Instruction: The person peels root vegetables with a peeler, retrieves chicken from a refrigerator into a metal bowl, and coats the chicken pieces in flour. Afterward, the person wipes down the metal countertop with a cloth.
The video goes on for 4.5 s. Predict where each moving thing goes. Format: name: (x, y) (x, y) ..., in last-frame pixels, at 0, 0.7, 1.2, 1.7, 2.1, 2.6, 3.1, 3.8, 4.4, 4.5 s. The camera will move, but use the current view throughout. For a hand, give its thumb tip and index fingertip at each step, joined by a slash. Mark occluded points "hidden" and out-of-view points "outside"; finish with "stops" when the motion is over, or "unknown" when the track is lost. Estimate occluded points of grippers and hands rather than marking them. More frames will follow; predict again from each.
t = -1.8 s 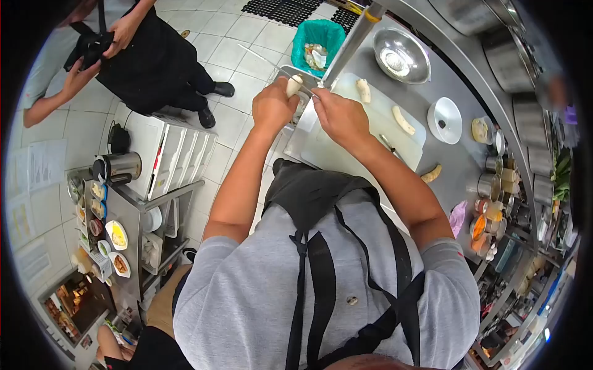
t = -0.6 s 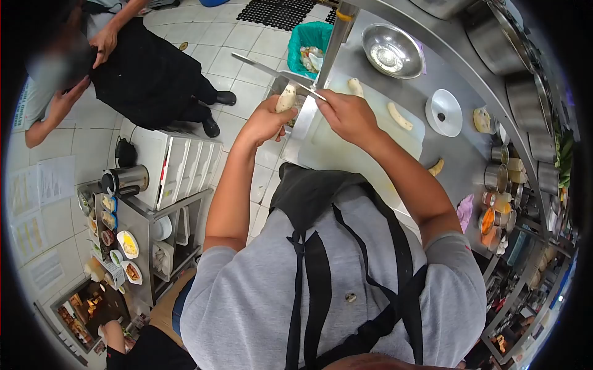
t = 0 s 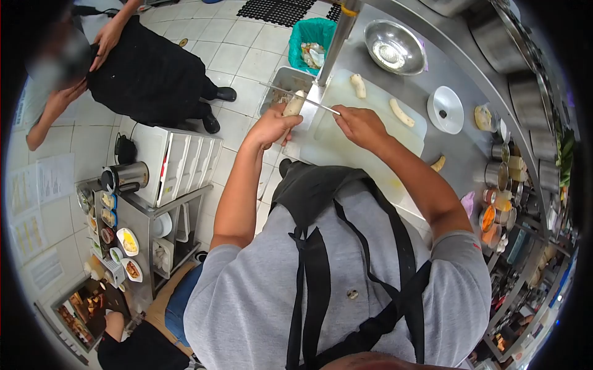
steel cleaver: (309, 101) (331, 98) (378, 139) (388, 161) (389, 164) (379, 158) (376, 146) (324, 115) (370, 156) (371, 151)
peeled white root piece: (294, 105) (262, 95) (304, 98) (383, 107) (389, 111) (380, 107) stops
tan root vegetable: (438, 164) (438, 164) (438, 164) (438, 164) (444, 165) (344, 127) (282, 117) (266, 116) (317, 118) (315, 108)
left hand: (301, 120)/(298, 117) (274, 107)/(272, 101) (318, 109)/(315, 101) (381, 110)/(393, 105) (395, 114)/(402, 103) (343, 111)/(347, 117) (266, 106)/(283, 111) (251, 108)/(267, 110) (321, 106)/(325, 107) (319, 106)/(319, 107)
right hand: (337, 118)/(336, 112) (357, 117)/(357, 112) (396, 167)/(398, 155) (403, 183)/(410, 172) (436, 164)/(445, 166) (392, 179)/(394, 163) (384, 170)/(387, 160) (353, 136)/(348, 122) (388, 187)/(390, 163) (387, 178)/(388, 160)

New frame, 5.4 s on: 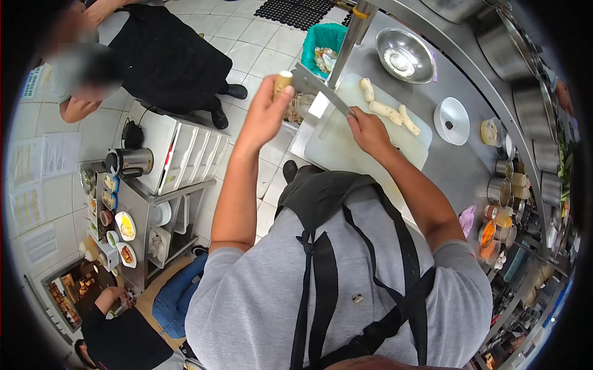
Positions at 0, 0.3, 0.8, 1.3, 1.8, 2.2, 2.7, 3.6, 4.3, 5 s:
steel cleaver: (332, 97) (347, 88) (302, 88) (312, 98) (371, 155) (375, 161) stops
tan root vegetable: (282, 87) (251, 72) (298, 116) (280, 103) (277, 109) (320, 102) (298, 107) (287, 109) (296, 104) (300, 115)
metal vegetable peeler: (403, 156) (403, 156) (403, 156) (403, 156) (403, 156) (399, 151) (382, 127) (300, 91) (311, 95) (312, 105)
left hand: (291, 91)/(289, 84) (249, 74)/(239, 63) (299, 109)/(307, 107) (288, 105)/(288, 103) (266, 97)/(281, 92) (321, 111)/(319, 91) (289, 107)/(300, 98) (281, 100)/(293, 102) (286, 98)/(293, 97) (96, 79)/(90, 83)
right hand: (350, 118)/(350, 113) (359, 112)/(359, 110) (334, 113)/(331, 102) (332, 113)/(328, 104) (386, 177)/(387, 163) (406, 163)/(410, 153) (389, 143)/(390, 133) (304, 94)/(316, 98) (299, 99)/(303, 104) (305, 112)/(306, 117)

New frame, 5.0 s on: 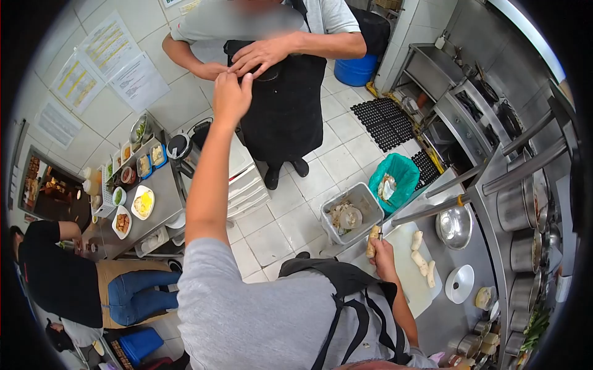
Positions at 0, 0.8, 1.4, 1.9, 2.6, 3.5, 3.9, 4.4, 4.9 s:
tan root vegetable: (372, 241) (369, 241) (369, 242) (369, 242) (369, 241) (369, 243) (369, 238) (352, 216) (340, 202)
metal vegetable peeler: (381, 237) (377, 238) (377, 239) (378, 239) (377, 237) (378, 238) (375, 234) (361, 215) (345, 194)
left hand: (249, 77)/(238, 72) (263, 65)/(241, 52) (269, 71)/(243, 66) (268, 69)/(244, 65) (235, 61)/(241, 48) (242, 64)/(251, 52) (241, 59)/(238, 44) (240, 62)/(235, 47) (236, 55)/(235, 40)
right hand: (374, 239)/(371, 243) (368, 240)/(367, 240) (369, 242)/(366, 243) (369, 241)/(367, 242) (369, 241)/(366, 242) (369, 241)/(368, 242) (368, 236)/(367, 238) (352, 214)/(352, 219) (341, 199)/(342, 204)

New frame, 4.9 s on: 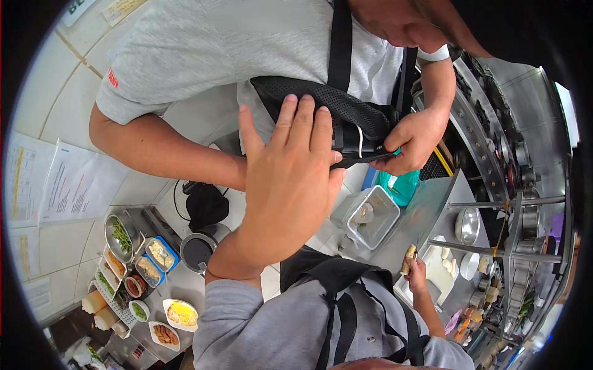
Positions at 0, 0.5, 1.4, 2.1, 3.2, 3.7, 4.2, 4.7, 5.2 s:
tan root vegetable: (408, 260) (403, 250) (400, 249) (430, 258) (434, 280) (433, 276) (431, 274) (429, 276) (440, 270)
metal vegetable peeler: (415, 257) (411, 247) (407, 246) (438, 255) (440, 277) (439, 274) (437, 272) (436, 274) (446, 268)
left hand: (337, 165)/(323, 117) (323, 130)/(310, 85) (337, 153)/(334, 90) (425, 264)/(422, 256) (395, 175)/(388, 172) (401, 178)/(385, 165) (413, 174)/(399, 152) (417, 183)/(414, 166) (436, 257)/(430, 253)
right hand: (409, 258)/(408, 261) (404, 249)/(403, 250) (401, 250)/(399, 252) (432, 257)/(428, 255) (434, 282)/(431, 278) (433, 278)/(430, 274) (431, 277)/(428, 272) (430, 279)/(427, 274) (441, 272)/(438, 267)

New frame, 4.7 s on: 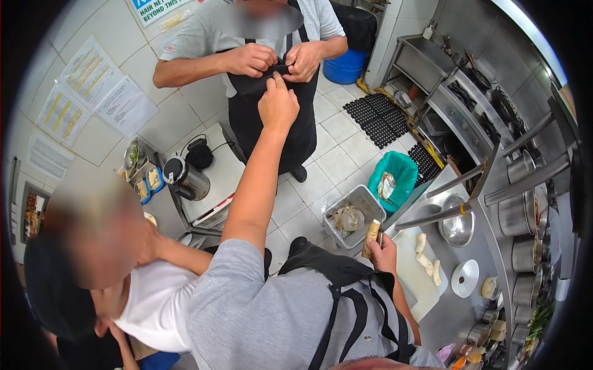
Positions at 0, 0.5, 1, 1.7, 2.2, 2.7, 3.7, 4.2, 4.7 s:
tan root vegetable: (371, 239) (386, 232) (369, 213) (372, 218) (372, 217) (372, 224) (373, 224) (368, 219) (365, 216)
metal vegetable peeler: (380, 238) (395, 232) (394, 230) (386, 234) (391, 225) (392, 223) (390, 220) (381, 224) (372, 230)
left hand: (291, 91)/(276, 74) (369, 204)/(367, 205) (368, 197)/(381, 209) (372, 205)/(380, 216) (373, 204)/(382, 214) (374, 210)/(383, 221) (375, 211)/(385, 220) (370, 206)/(377, 214) (364, 200)/(374, 212)
right hand: (370, 241)/(369, 237) (384, 232)/(385, 231) (395, 234)/(394, 228) (385, 236)/(386, 237) (393, 229)/(389, 236) (390, 226)/(391, 234) (392, 220)/(391, 231) (380, 230)/(382, 234) (375, 234)/(376, 237)

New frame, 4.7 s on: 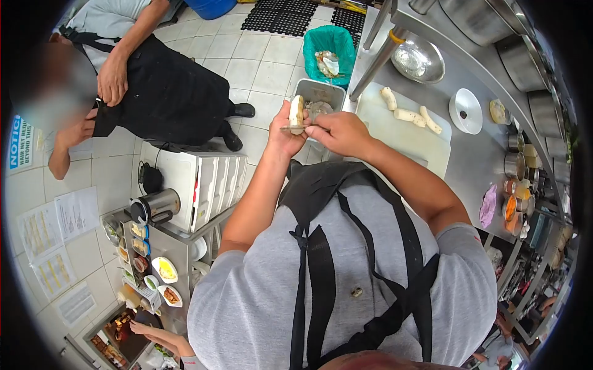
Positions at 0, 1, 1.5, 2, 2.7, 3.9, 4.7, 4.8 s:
tan root vegetable: (296, 115) (293, 115) (295, 114) (297, 117) (300, 117) (301, 115) (284, 103) (285, 105)
metal vegetable peeler: (306, 127) (305, 122) (318, 117) (325, 101) (328, 98) (306, 119) (297, 114) (295, 119)
left hand: (283, 101)/(303, 104) (280, 104)/(300, 100) (284, 101)/(304, 102) (283, 102)/(303, 106) (286, 101)/(309, 107) (288, 102)/(301, 107) (267, 91)/(288, 95) (271, 91)/(292, 97)
right hand: (310, 130)/(320, 130) (310, 125)/(316, 125) (321, 118)/(328, 126) (327, 101)/(335, 112) (327, 98)/(335, 109) (308, 121)/(319, 122) (302, 120)/(320, 119) (302, 126)/(319, 123)

